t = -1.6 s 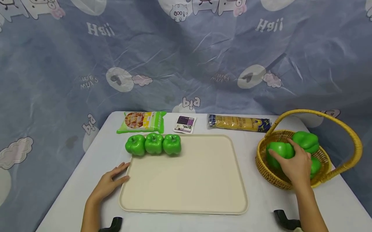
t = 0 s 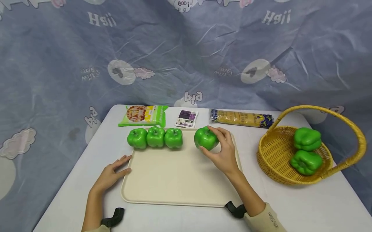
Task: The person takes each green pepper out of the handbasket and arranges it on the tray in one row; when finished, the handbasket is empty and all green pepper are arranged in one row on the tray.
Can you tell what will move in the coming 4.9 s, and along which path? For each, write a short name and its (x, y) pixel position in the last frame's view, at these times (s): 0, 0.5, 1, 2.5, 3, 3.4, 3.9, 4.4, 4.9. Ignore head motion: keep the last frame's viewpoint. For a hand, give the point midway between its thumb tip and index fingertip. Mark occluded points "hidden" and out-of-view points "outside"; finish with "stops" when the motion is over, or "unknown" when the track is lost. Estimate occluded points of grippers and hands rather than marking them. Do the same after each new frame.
green bell pepper: (206, 139) (201, 138) (198, 141) (193, 139) stops
right hand: (209, 138) (205, 137) (202, 140) (197, 136) (196, 136) (199, 136) (231, 138) (288, 127) (311, 125)

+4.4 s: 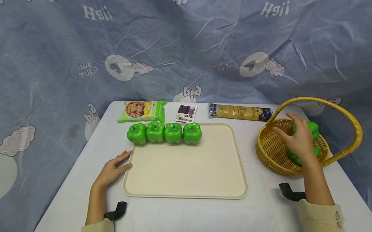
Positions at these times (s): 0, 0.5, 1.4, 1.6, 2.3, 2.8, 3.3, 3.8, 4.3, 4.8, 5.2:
green bell pepper: (306, 131) (303, 131) (300, 130) (299, 129) (289, 139) (261, 145) (238, 143) (229, 148) (230, 147) (225, 144) (224, 142)
right hand: (286, 120) (309, 118) (305, 124) (304, 123) (291, 134) (264, 137) (241, 136) (237, 137) (238, 135) (232, 139) (231, 142)

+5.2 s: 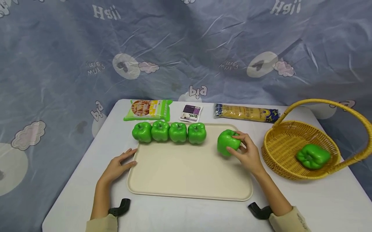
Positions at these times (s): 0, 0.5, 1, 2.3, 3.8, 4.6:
green bell pepper: (229, 143) (230, 139) (227, 139) (217, 135) stops
right hand: (236, 143) (235, 137) (231, 139) (224, 134) (224, 133) (260, 136)

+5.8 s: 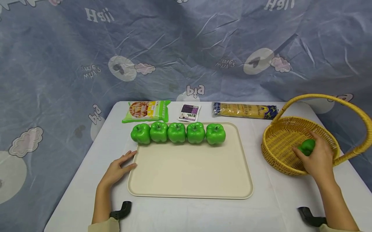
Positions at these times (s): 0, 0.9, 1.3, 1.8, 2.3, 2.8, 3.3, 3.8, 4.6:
green bell pepper: (310, 149) (295, 142) (295, 143) (296, 142) (295, 142) (295, 141) (294, 140) (294, 140) (262, 129)
right hand: (309, 140) (298, 140) (298, 142) (300, 142) (299, 141) (299, 140) (297, 137) (302, 135) (268, 125)

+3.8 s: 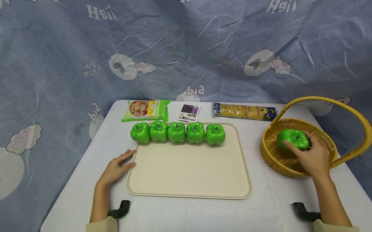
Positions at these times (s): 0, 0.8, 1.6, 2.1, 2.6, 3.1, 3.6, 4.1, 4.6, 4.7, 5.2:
green bell pepper: (293, 141) (262, 130) (240, 137) (238, 137) stops
right hand: (300, 137) (267, 126) (247, 132) (243, 129) stops

